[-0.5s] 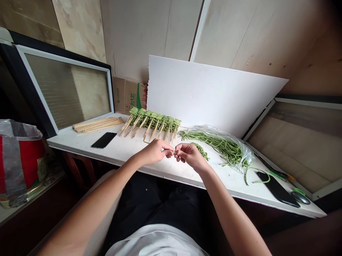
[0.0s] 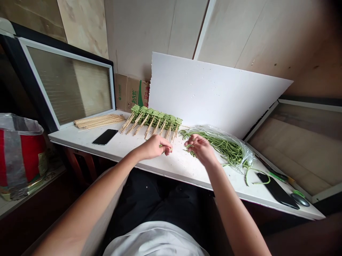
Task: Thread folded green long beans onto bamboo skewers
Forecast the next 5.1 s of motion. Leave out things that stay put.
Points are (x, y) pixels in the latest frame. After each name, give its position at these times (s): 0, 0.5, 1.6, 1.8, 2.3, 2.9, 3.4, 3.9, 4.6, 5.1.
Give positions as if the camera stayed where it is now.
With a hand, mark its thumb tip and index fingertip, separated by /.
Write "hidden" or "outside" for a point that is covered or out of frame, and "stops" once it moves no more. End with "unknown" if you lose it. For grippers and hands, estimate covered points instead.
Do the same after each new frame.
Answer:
long green bean: (160, 146) (157, 141) (166, 146) (166, 146) (167, 144) (165, 145) (164, 148) (153, 140) (155, 145) (158, 145)
left hand: (168, 149)/(172, 153) (171, 143)/(170, 143) (177, 149)/(176, 139) (179, 151)/(178, 140) (175, 146)/(174, 145) (178, 151)/(177, 148) (173, 154)/(175, 157) (166, 144)/(165, 144) (171, 145)/(179, 143) (176, 150)/(177, 145)
right hand: (190, 141)/(191, 144) (203, 147)/(202, 146) (189, 150)/(185, 144) (174, 154)/(172, 149) (182, 148)/(182, 146) (177, 151)/(178, 149) (176, 154)/(176, 155) (191, 144)/(191, 144) (186, 143)/(181, 147) (180, 149)/(179, 147)

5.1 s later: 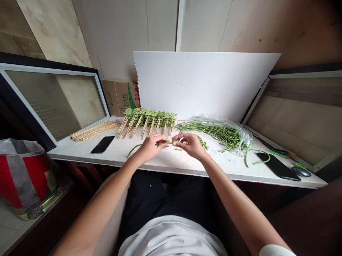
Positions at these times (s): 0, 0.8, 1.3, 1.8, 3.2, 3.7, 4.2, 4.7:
long green bean: (151, 144) (151, 145) (146, 147) (144, 145) (159, 144) (159, 147) (154, 145) (152, 143)
left hand: (169, 145)/(170, 140) (166, 147)/(170, 151) (162, 148)/(166, 152) (166, 146)/(168, 147) (167, 144)/(168, 143) (166, 147)/(168, 151) (161, 145)/(164, 149) (161, 141)/(167, 139)
right hand: (172, 144)/(172, 142) (173, 146)/(170, 148) (179, 143)/(177, 146) (175, 151)/(175, 150) (168, 146)/(170, 143) (171, 146)/(168, 149) (178, 141)/(180, 144) (178, 149)/(177, 150)

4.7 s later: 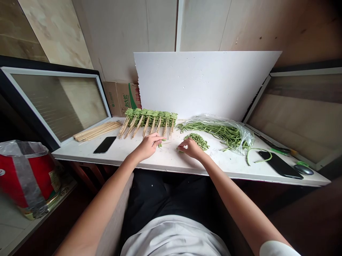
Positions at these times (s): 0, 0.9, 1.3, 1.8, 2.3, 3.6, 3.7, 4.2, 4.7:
long green bean: (153, 142) (160, 145) (161, 146) (163, 147) (151, 141) (162, 144) (162, 146) (161, 149) (146, 139)
left hand: (162, 141)/(168, 139) (166, 145)/(168, 145) (166, 146)/(169, 147) (165, 147)/(171, 151) (158, 140)/(161, 141) (167, 145)/(170, 146) (167, 146)/(170, 150) (165, 148)/(169, 154) (153, 139)/(156, 141)
right hand: (179, 148)/(178, 149) (168, 148)/(169, 145) (169, 147)/(170, 146) (170, 148)/(171, 149) (186, 138)/(186, 139) (169, 145)/(170, 145) (170, 145)/(170, 147) (171, 151)/(171, 150) (187, 135)/(187, 135)

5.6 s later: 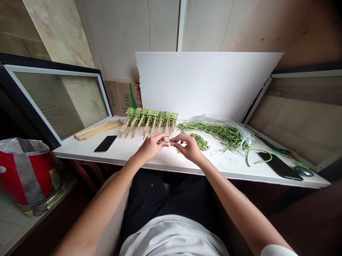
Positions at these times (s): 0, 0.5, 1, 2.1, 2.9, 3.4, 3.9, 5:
long green bean: (162, 142) (164, 142) (164, 145) (153, 143) (164, 141) (166, 145) (162, 148) (161, 149)
left hand: (168, 143)/(171, 138) (169, 143)/(170, 141) (167, 145)/(170, 149) (158, 142)/(166, 139) (168, 143)/(170, 141) (169, 144)/(171, 147) (165, 147)/(167, 152) (170, 144)/(168, 135)
right hand: (170, 144)/(169, 142) (172, 141)/(172, 141) (171, 144)/(171, 146) (180, 148)/(179, 150) (173, 143)/(172, 139) (170, 145)/(172, 145) (176, 147)/(177, 149) (168, 149)/(166, 141)

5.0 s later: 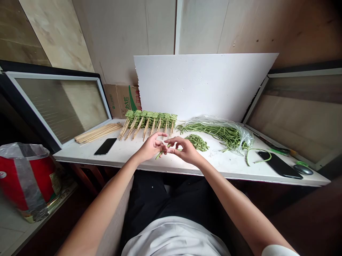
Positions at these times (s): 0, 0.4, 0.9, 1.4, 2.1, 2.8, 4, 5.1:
long green bean: (161, 151) (164, 144) (165, 148) (157, 144) (164, 140) hidden hidden hidden
bamboo skewer with a few bean pieces: (159, 146) (159, 146) (159, 146) (159, 146) (159, 146) (159, 145) (162, 129) (163, 132)
short green bean piece: hidden hidden hidden hidden hidden (176, 137) (191, 125) (189, 126)
left hand: (169, 145)/(167, 137) (169, 144)/(167, 143) (167, 149)/(168, 155) (162, 138)/(161, 142) (164, 138)/(165, 138) (146, 149)/(145, 146) (140, 134)/(141, 135) (142, 135)/(144, 136)
right hand: (167, 151)/(165, 143) (169, 145)/(170, 143) (169, 147)/(170, 150) (175, 144)/(177, 143) (170, 146)/(169, 138) (175, 138)/(174, 137) (191, 127)/(187, 127) (189, 129)/(187, 129)

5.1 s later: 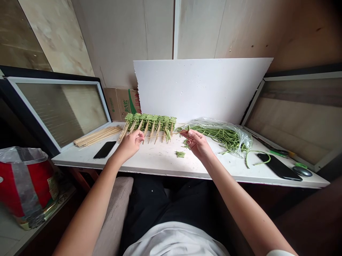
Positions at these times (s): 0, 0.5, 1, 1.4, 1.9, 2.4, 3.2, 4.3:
short green bean piece: (188, 129) (187, 129) (186, 130) (186, 130) (186, 129) (182, 131) (173, 138) (170, 136)
left hand: (142, 138)/(143, 139) (140, 137)/(142, 138) (140, 138)/(142, 138) (139, 140)/(144, 140) (145, 140)/(148, 142) (142, 142)/(146, 145) (145, 141)/(150, 143) (145, 141)/(149, 142)
right hand: (188, 132)/(186, 132) (188, 131)/(187, 132) (186, 132)/(185, 133) (185, 133)/(185, 132) (186, 132)/(185, 132) (184, 134)/(182, 132) (177, 137)/(178, 138) (179, 150)/(179, 150)

